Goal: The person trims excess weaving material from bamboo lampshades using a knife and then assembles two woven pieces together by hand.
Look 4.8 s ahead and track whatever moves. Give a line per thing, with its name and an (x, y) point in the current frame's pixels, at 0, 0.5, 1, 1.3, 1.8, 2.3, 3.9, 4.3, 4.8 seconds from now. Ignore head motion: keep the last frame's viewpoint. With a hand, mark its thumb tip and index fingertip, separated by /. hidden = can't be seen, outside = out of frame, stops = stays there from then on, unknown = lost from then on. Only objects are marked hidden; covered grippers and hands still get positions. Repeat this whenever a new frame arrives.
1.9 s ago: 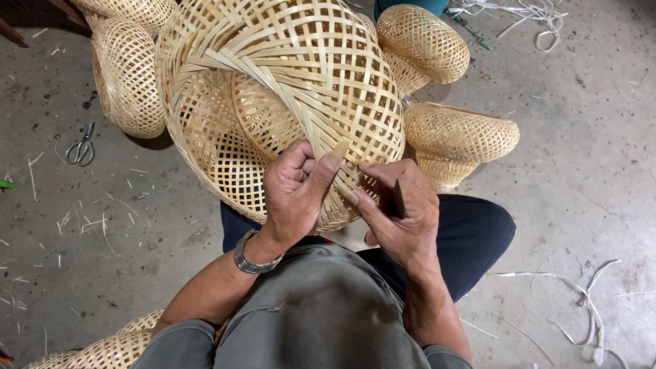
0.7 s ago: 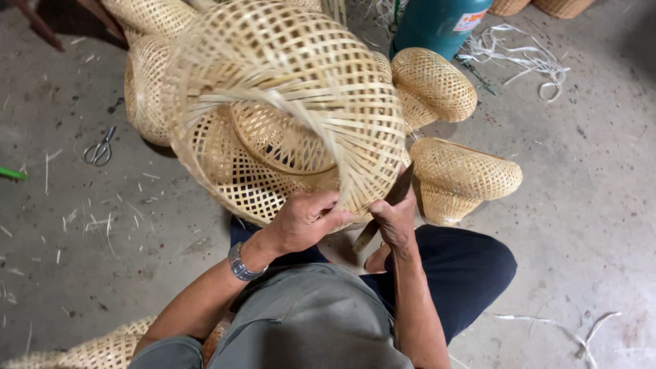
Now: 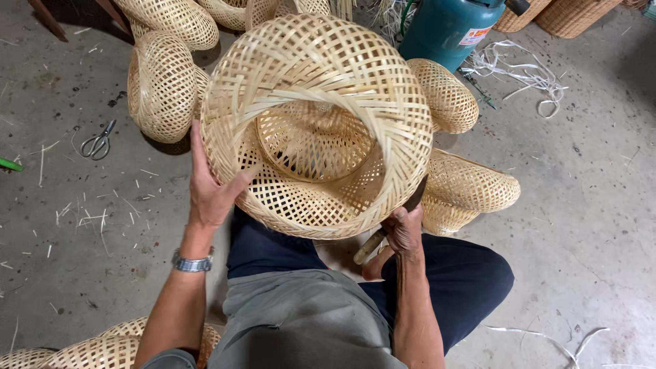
large woven bamboo lampshade: (316, 125) (384, 123) (368, 133) (324, 146) (298, 147) (311, 151) (353, 164) (313, 126) (272, 103)
wooden-handled knife: (398, 218) (428, 235) (490, 208) (426, 185) (396, 203) (417, 233) hidden hidden hidden
left hand: (251, 174)/(197, 122) (335, 172)/(264, 108) (321, 114)/(298, 35) (289, 122)/(292, 44) (317, 170)/(324, 154) (357, 173)/(365, 174) (391, 214)/(389, 211) (329, 191)/(339, 170) (283, 145)/(292, 141)
right hand: (399, 209)/(393, 196) (450, 219)/(443, 192) (494, 185)/(496, 158) (391, 197)/(430, 138) (359, 210)/(405, 157) (376, 221)/(394, 201) (380, 248)/(384, 239) unknown

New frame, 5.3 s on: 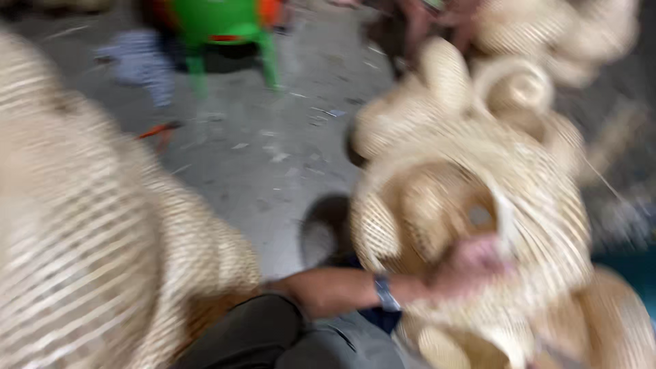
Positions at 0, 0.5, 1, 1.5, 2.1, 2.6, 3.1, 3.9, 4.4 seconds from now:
large woven bamboo lampshade: (472, 220) (475, 244) (494, 285) (489, 279) (487, 281) (488, 287) (477, 287) (491, 298) (507, 308)
left hand: (509, 270)/(505, 269) (519, 287)/(516, 280) (536, 326)/(554, 305) (537, 330)/(556, 311) (541, 336)/(557, 320) (544, 340)/(556, 331) (549, 343)/(561, 340) (559, 354)/(582, 326) (564, 358)/(591, 334)

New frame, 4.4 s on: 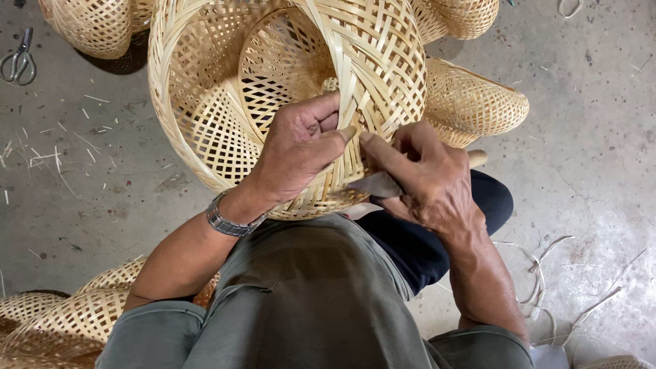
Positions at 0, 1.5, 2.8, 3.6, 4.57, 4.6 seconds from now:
large woven bamboo lampshade: (287, 94) (320, 118) (299, 82) stops
wooden-handled knife: (398, 180) (410, 213) (405, 185) (402, 184) (423, 147) (423, 147)
left hand: (348, 136)/(370, 101) (370, 144)/(357, 148) (358, 134)/(365, 111) (354, 135)/(362, 106) (352, 147)/(370, 117) (352, 147)/(369, 116)
right hand: (363, 179)/(368, 140) (386, 211)/(382, 161) (361, 188)/(373, 150) (367, 179)/(370, 147) (393, 147)/(399, 141) (394, 147)/(399, 141)

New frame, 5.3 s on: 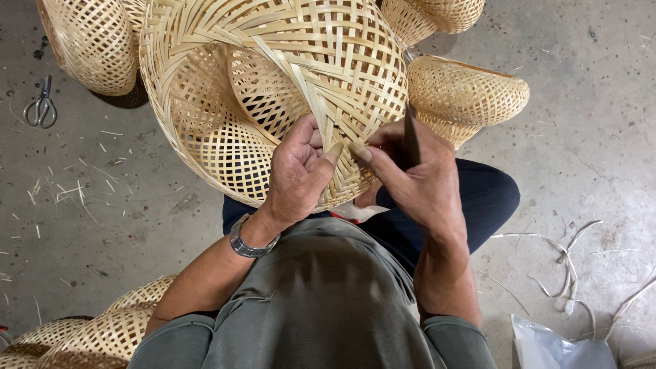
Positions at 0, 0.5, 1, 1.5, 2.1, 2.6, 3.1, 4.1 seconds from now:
large woven bamboo lampshade: (274, 94) (279, 97) (277, 100) (275, 101) (277, 103) (275, 107) (279, 110) (278, 123)
wooden-handled knife: (411, 144) (404, 164) (404, 167) (404, 176) (407, 175) (406, 178) (398, 184) (385, 178)
left hand: (335, 152)/(340, 115) (338, 151)/(344, 114) (335, 153)/(335, 104) (340, 158)/(340, 119) (343, 162)/(342, 120) (319, 137)/(337, 120) (338, 129)/(343, 129) (350, 135)/(341, 152)
right hand: (362, 150)/(373, 144) (358, 160)/(365, 146) (357, 162)/(363, 148) (359, 173)/(363, 157) (362, 170)/(366, 152) (357, 174)/(361, 158) (354, 175)/(360, 158) (368, 187)/(361, 145)

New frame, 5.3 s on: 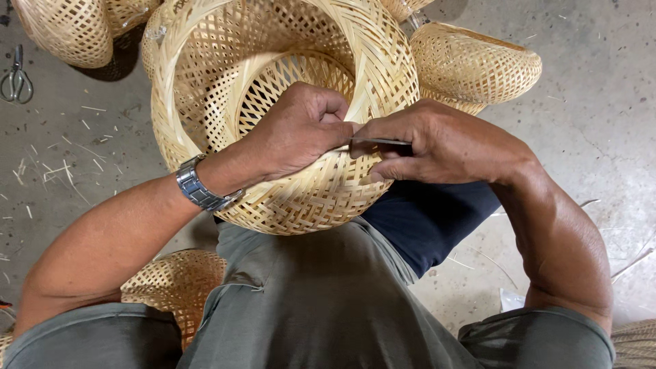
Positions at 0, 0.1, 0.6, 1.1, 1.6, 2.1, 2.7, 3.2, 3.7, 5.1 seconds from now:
large woven bamboo lampshade: (285, 108) (286, 107) (289, 118) (287, 121) (285, 123) (286, 127) (277, 130) (277, 132) (276, 131) (282, 140)
wooden-handled knife: (392, 144) (393, 142) (383, 151) (382, 161) (388, 172) (398, 187) (388, 185) (385, 186) (384, 192) (406, 202)
left hand: (357, 128)/(323, 141) (356, 127)/(325, 140) (351, 136)/(333, 149) (350, 140)/(327, 150) (354, 141)/(325, 151) (355, 143)/(326, 155) (350, 145)/(326, 156) (348, 148)/(317, 162) (347, 149)/(323, 163) (321, 189)/(308, 183)
right hand: (374, 179)/(352, 147) (374, 179)/(352, 147) (370, 193)/(344, 156) (366, 203)/(343, 166) (363, 210)/(343, 177) (359, 224)/(339, 188) (362, 227)/(339, 183) (359, 225)/(335, 183) (361, 230)/(335, 182) (361, 238)/(324, 213)

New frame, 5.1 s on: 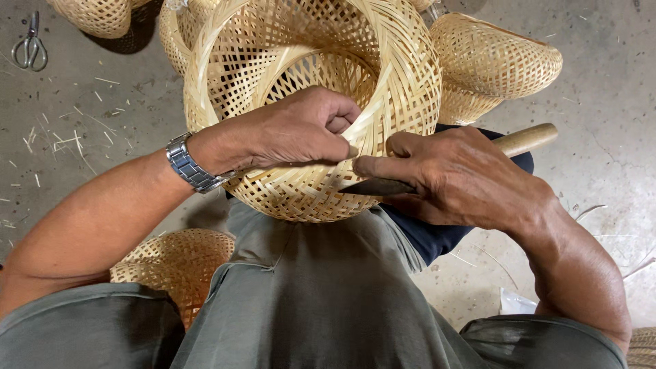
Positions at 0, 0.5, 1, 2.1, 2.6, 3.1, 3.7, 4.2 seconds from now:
large woven bamboo lampshade: (313, 98) (312, 101) (314, 95) (309, 81) (310, 82) (310, 80) (307, 79) (304, 71)
wooden-handled knife: (436, 168) (433, 167) (443, 178) (420, 187) (428, 177) (417, 183) (406, 170) (420, 180)
left hand: (347, 153)/(335, 145) (367, 169)/(349, 146) (351, 155)/(339, 136) (351, 129)/(367, 115) (351, 130)/(363, 118) (352, 128)/(360, 113) (352, 131)/(363, 116) (345, 127)/(368, 100)
right hand: (385, 205)/(350, 177) (391, 205)/(366, 181) (386, 202)/(361, 168) (372, 192)/(363, 144) (372, 182)/(365, 140) (386, 198)/(367, 149) (382, 180)/(366, 138) (381, 168)/(386, 139)

